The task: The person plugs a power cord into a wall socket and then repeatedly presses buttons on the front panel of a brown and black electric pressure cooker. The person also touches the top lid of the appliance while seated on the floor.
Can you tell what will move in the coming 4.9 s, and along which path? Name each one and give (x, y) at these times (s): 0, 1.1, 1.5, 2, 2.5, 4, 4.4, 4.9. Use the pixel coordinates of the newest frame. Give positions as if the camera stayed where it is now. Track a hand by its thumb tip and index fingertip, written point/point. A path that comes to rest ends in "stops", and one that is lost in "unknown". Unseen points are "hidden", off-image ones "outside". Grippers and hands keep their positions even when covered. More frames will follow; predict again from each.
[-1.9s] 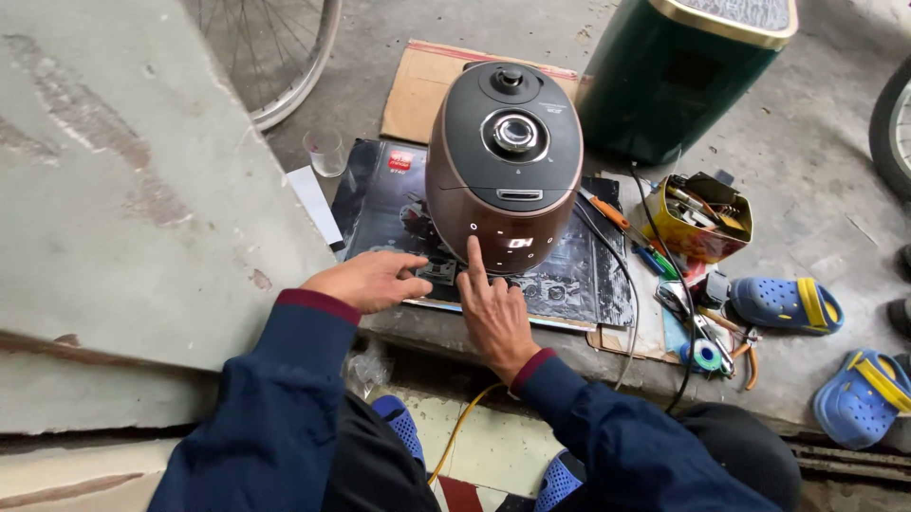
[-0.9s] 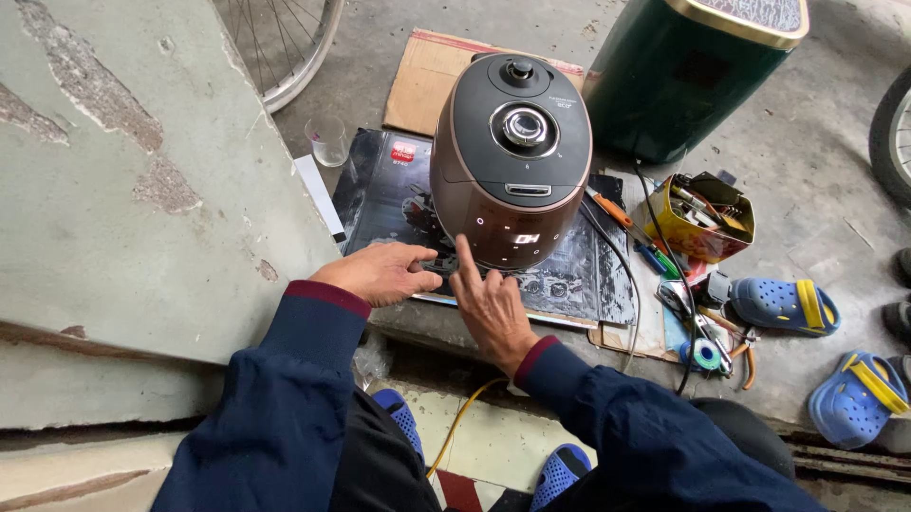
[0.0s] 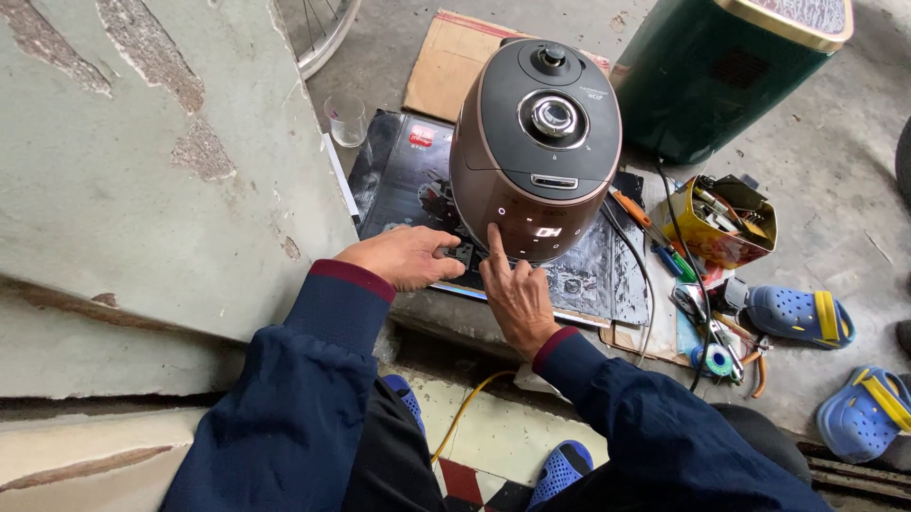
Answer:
left hand: (453, 264)/(461, 244) (506, 267)/(458, 197) (526, 263)/(461, 200) (530, 255)/(458, 204) (539, 257)/(464, 207) (547, 253)/(464, 217) stops
right hand: (505, 274)/(498, 261) (631, 325)/(632, 317) (666, 345)/(662, 332) (654, 344)/(652, 326) (626, 323)/(617, 314) (615, 324)/(607, 316) stops

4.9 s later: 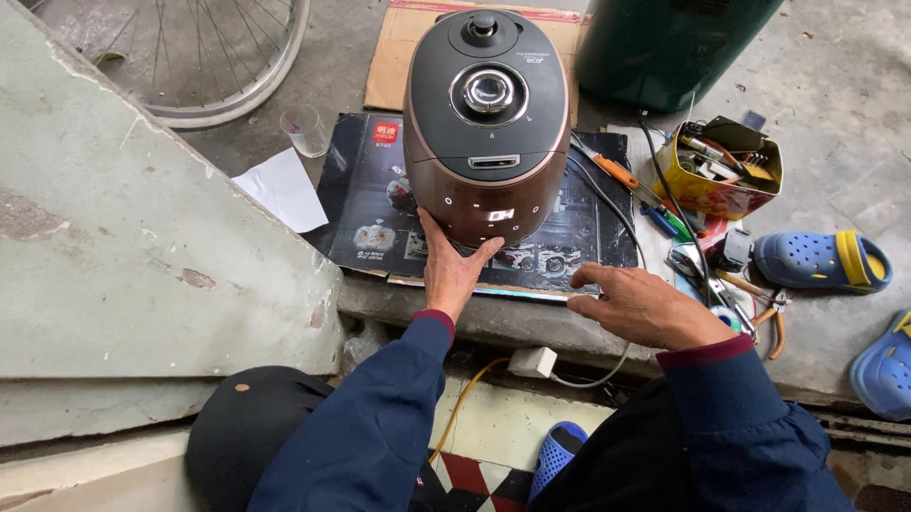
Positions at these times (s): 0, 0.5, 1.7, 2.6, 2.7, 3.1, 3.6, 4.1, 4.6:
left hand: (502, 238)/(420, 209) (527, 235)/(432, 213) (525, 241)/(433, 213) (506, 234)/(427, 213) stops
right hand: (573, 301)/(571, 293) (592, 305)/(587, 297) stops

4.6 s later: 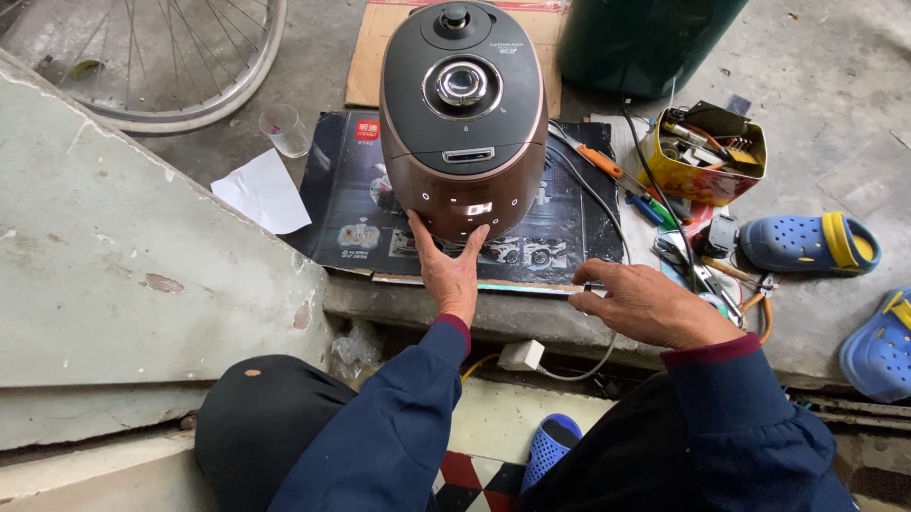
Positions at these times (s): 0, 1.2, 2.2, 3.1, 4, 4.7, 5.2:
left hand: (488, 227)/(408, 211) (504, 223)/(413, 211) (507, 230)/(412, 211) (442, 233)/(411, 203) (372, 231)/(366, 211) (376, 252)/(369, 230) (376, 256)/(370, 233)
right hand: (577, 299)/(575, 291) (582, 300)/(583, 297) (580, 300)/(582, 296) (527, 259)/(536, 240) (452, 282)/(461, 257) (454, 282)/(463, 264) (444, 290)/(448, 270)

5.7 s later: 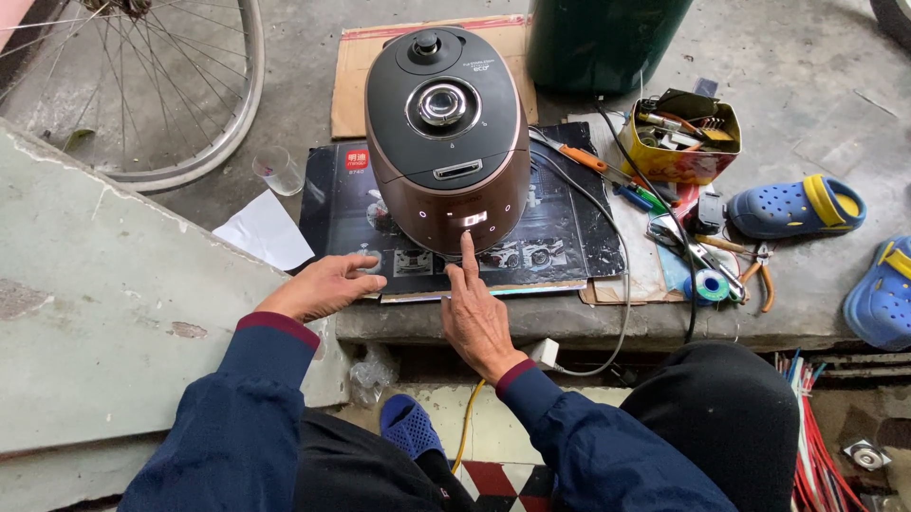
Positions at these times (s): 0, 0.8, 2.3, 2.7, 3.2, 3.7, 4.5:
right hand: (449, 302)/(447, 273) (484, 269)/(486, 249) (497, 286)/(494, 263) (488, 283)/(487, 259) (486, 284)/(486, 260) (487, 275)/(486, 252) (498, 259)/(493, 235)

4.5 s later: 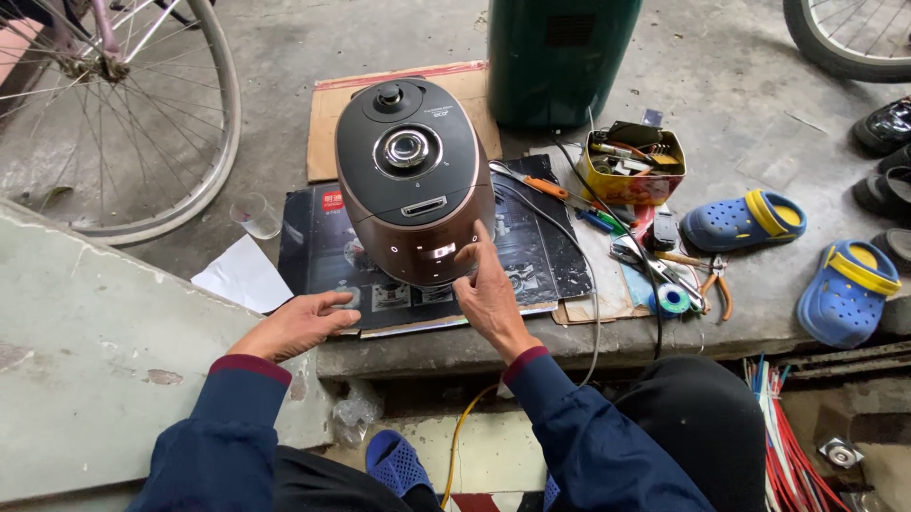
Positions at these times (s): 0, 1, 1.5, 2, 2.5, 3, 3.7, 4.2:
left hand: (357, 316)/(350, 297) (373, 233)/(362, 220) (386, 201)/(335, 178) stops
right hand: (465, 285)/(458, 263) (487, 239)/(486, 218) (434, 74)/(450, 36) (393, 175)/(387, 140) (390, 176)/(405, 143) (399, 178)/(391, 146) (387, 172)/(408, 152) (404, 183)/(411, 157)

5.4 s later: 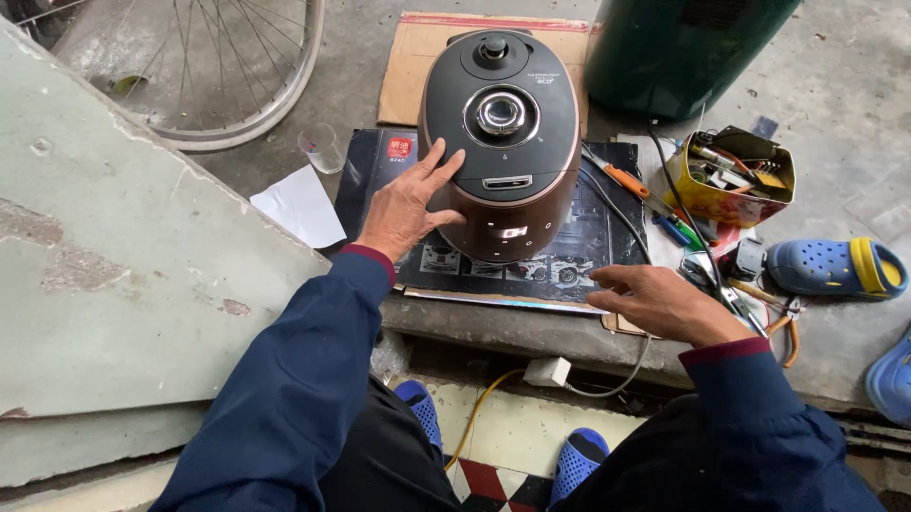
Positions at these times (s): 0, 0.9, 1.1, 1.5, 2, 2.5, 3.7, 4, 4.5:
left hand: (460, 221)/(466, 154) (459, 223)/(465, 152) (455, 222)/(464, 152) (446, 237)/(462, 152) (447, 237)/(463, 151) (450, 236)/(463, 151) (473, 221)/(461, 149) (473, 217)/(462, 149) (471, 208)/(460, 150)

